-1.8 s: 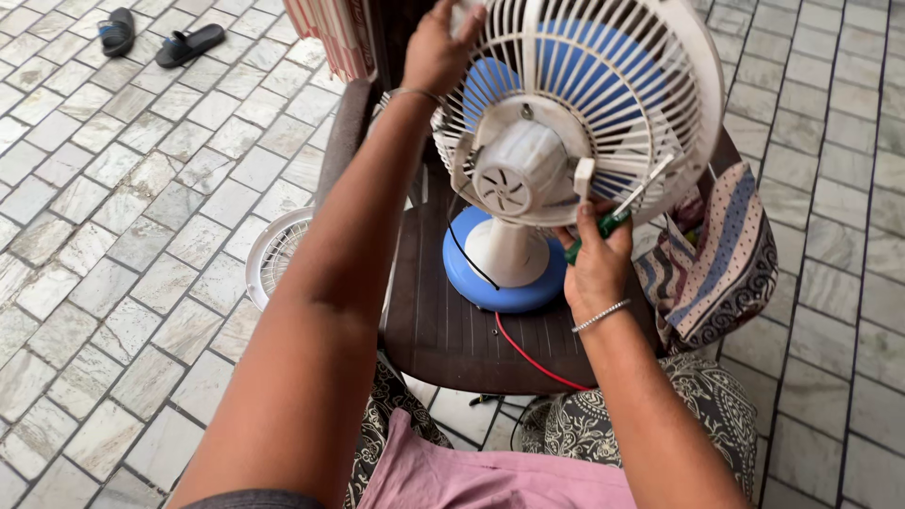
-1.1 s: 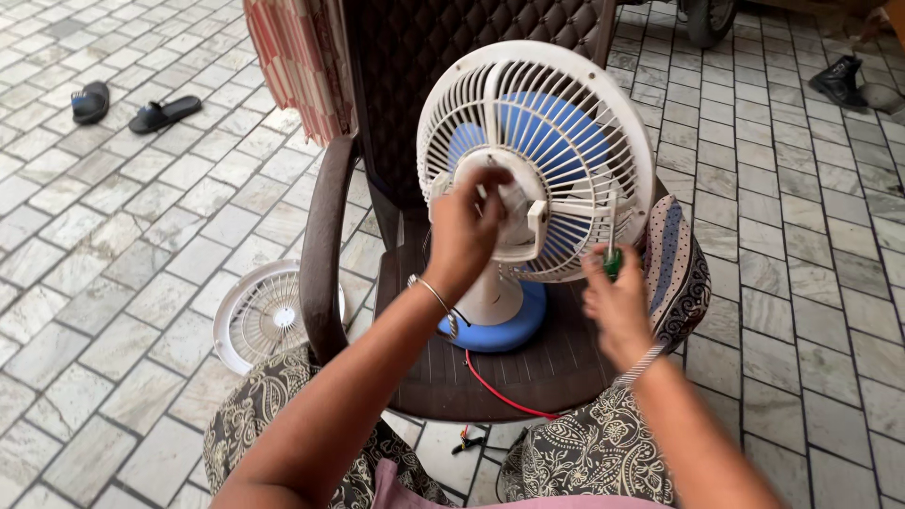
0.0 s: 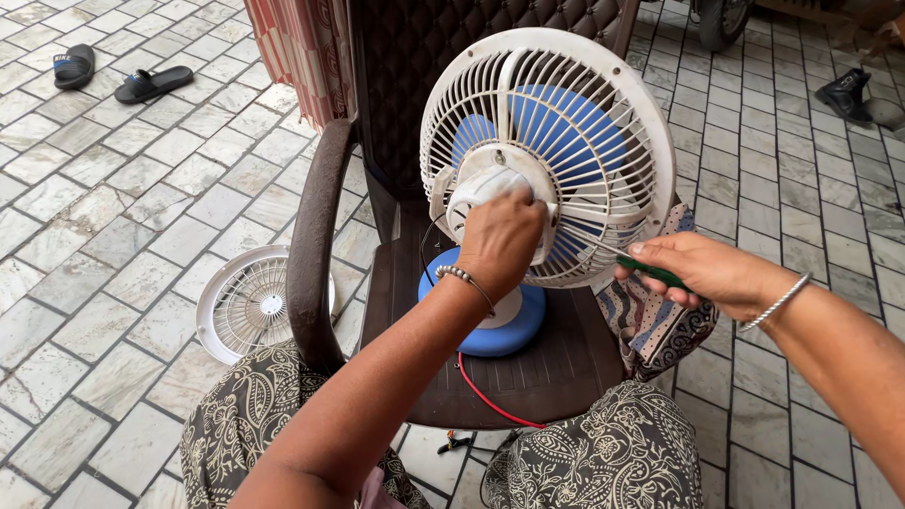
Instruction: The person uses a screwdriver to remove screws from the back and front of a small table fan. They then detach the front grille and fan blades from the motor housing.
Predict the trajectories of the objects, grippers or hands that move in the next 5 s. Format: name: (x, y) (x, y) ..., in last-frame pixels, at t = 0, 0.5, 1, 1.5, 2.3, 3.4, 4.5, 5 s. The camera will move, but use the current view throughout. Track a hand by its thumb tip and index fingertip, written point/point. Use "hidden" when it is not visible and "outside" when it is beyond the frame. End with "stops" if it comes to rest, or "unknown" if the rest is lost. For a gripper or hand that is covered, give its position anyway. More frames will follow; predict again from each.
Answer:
green-handled screwdriver: (626, 260) (631, 256) (635, 251) (634, 251) (639, 245) (639, 258) stops
right hand: (631, 249)/(622, 282) (637, 244)/(627, 278) (636, 237)/(634, 270) (641, 239)/(629, 259) (633, 258)/(624, 238) (625, 269)/(629, 271) (640, 253)/(655, 286) (644, 249)/(661, 288)

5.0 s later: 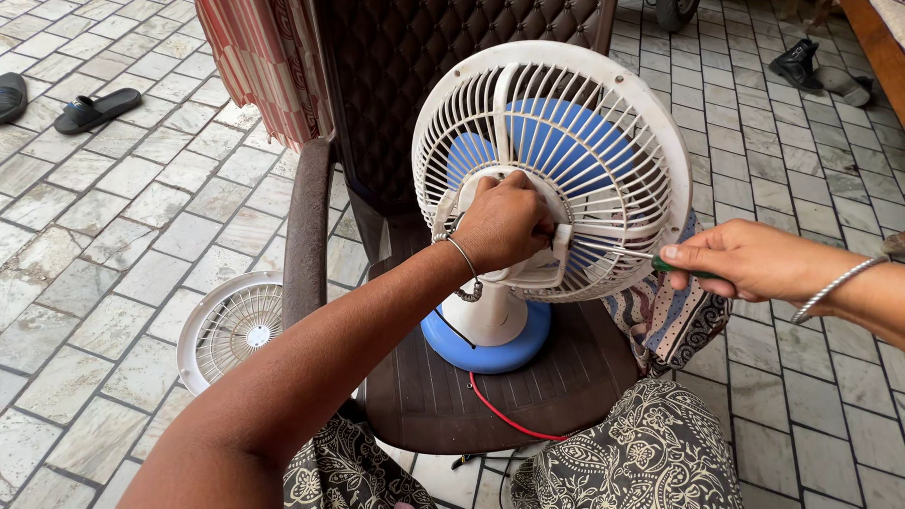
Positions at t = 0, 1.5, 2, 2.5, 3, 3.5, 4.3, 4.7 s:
right hand: (659, 251)/(680, 288) (648, 255)/(656, 283) (654, 279)/(678, 263) (642, 263)/(659, 294) (641, 270)/(669, 250) (645, 275)/(640, 276) (646, 263)/(672, 299) (642, 260)/(671, 297)

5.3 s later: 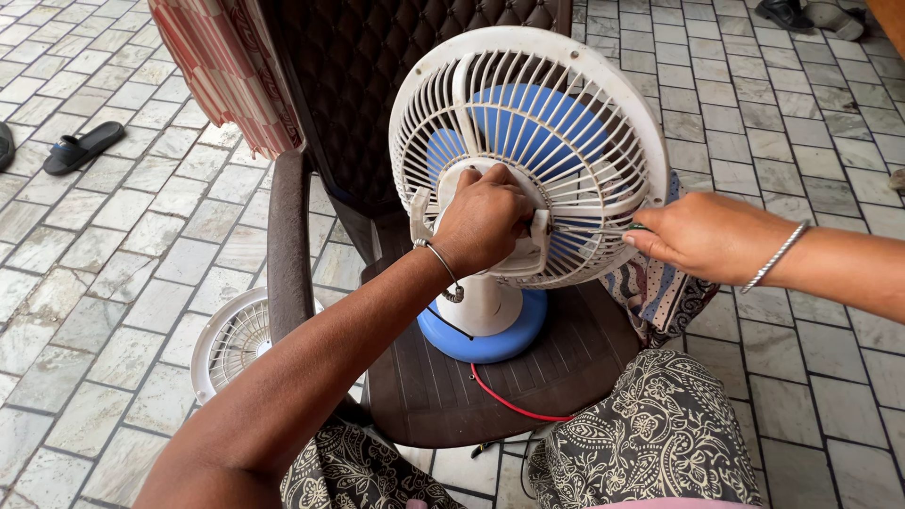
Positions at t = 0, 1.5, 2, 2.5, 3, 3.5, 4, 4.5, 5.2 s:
right hand: (633, 243)/(654, 238) (628, 229)/(645, 240) (631, 229)/(655, 260) (622, 230)/(646, 262) (619, 231)/(651, 265) (614, 242)/(634, 264) (617, 245)/(638, 243) (645, 240)/(663, 243) (639, 235)/(661, 267)

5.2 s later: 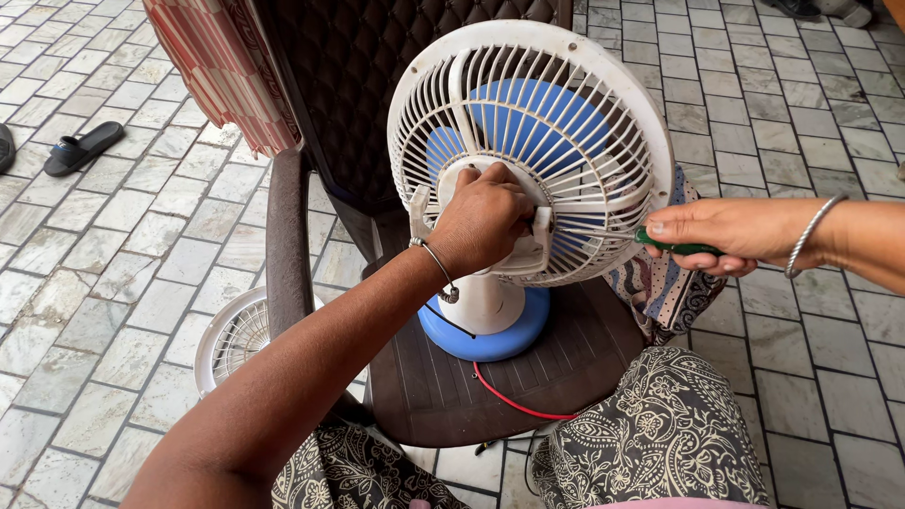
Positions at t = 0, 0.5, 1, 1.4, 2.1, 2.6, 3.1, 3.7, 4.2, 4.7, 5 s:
right hand: (643, 227)/(665, 260) (641, 223)/(657, 266) (640, 223)/(668, 267) (638, 226)/(662, 267) (645, 259)/(664, 230) (633, 236)/(657, 235) (629, 231)/(649, 268) (627, 256)/(645, 247) (632, 238)/(636, 227) (640, 224)/(647, 249) (641, 219)/(646, 248)

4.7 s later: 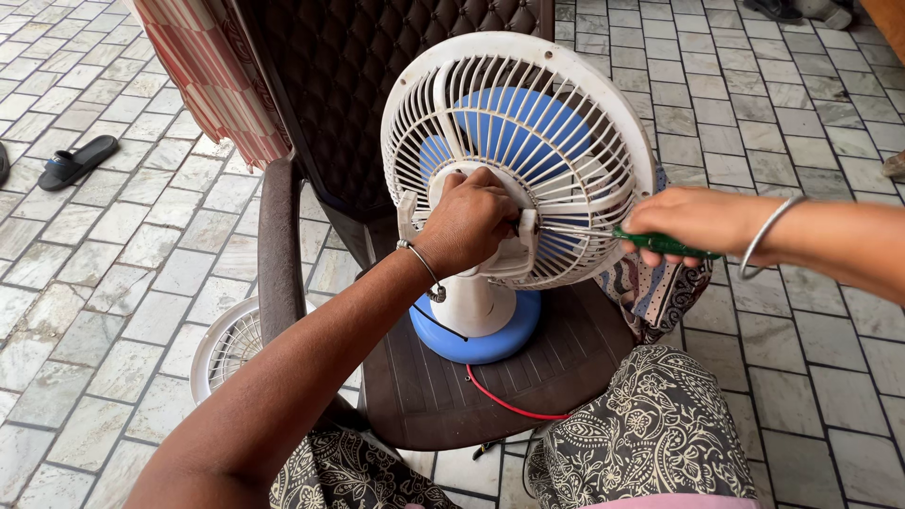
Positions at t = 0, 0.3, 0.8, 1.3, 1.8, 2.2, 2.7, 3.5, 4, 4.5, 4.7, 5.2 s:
green-handled screwdriver: (622, 235) (620, 231) (621, 234) (622, 242) (625, 219) (625, 230) (619, 225) (632, 245) (621, 254) (618, 246) stops
right hand: (624, 226)/(632, 249) (625, 220)/(631, 248) (632, 258)/(643, 229) (632, 227)/(647, 266) (635, 228)/(636, 208) (627, 217)/(635, 252) (641, 232)/(632, 219) (651, 256)/(646, 273) (634, 256)/(644, 276) (628, 250)/(639, 273) (630, 250)/(642, 274) (638, 233)/(637, 272)

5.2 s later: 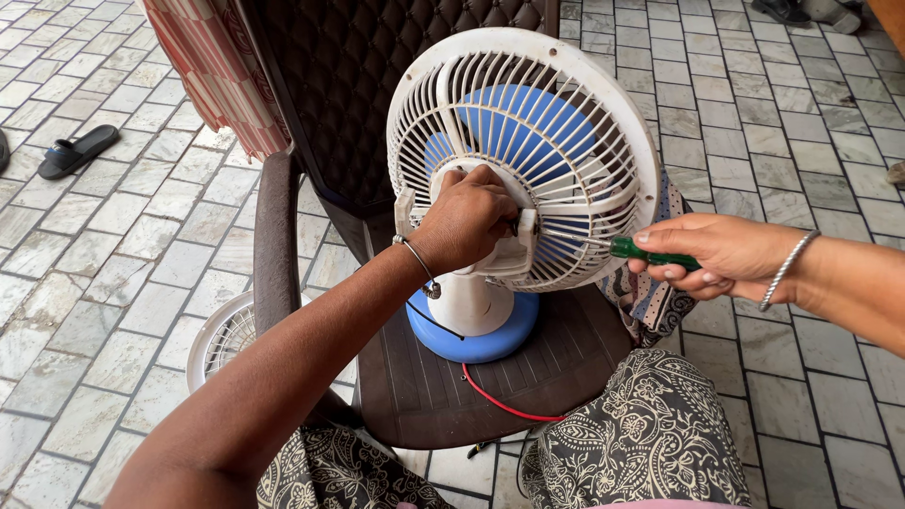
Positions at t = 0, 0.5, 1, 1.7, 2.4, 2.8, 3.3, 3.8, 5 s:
green-handled screwdriver: (618, 246) (621, 236) (623, 247) (618, 247) (620, 242) (620, 243) (625, 235) (622, 244) (623, 221)
right hand: (638, 234)/(636, 273) (636, 254)/(640, 226) (627, 241)/(629, 265) (633, 255)/(644, 251) (636, 252)/(643, 244) (644, 250)/(649, 246) (642, 256)/(658, 238) (634, 233)/(641, 266) (622, 237)/(637, 213)

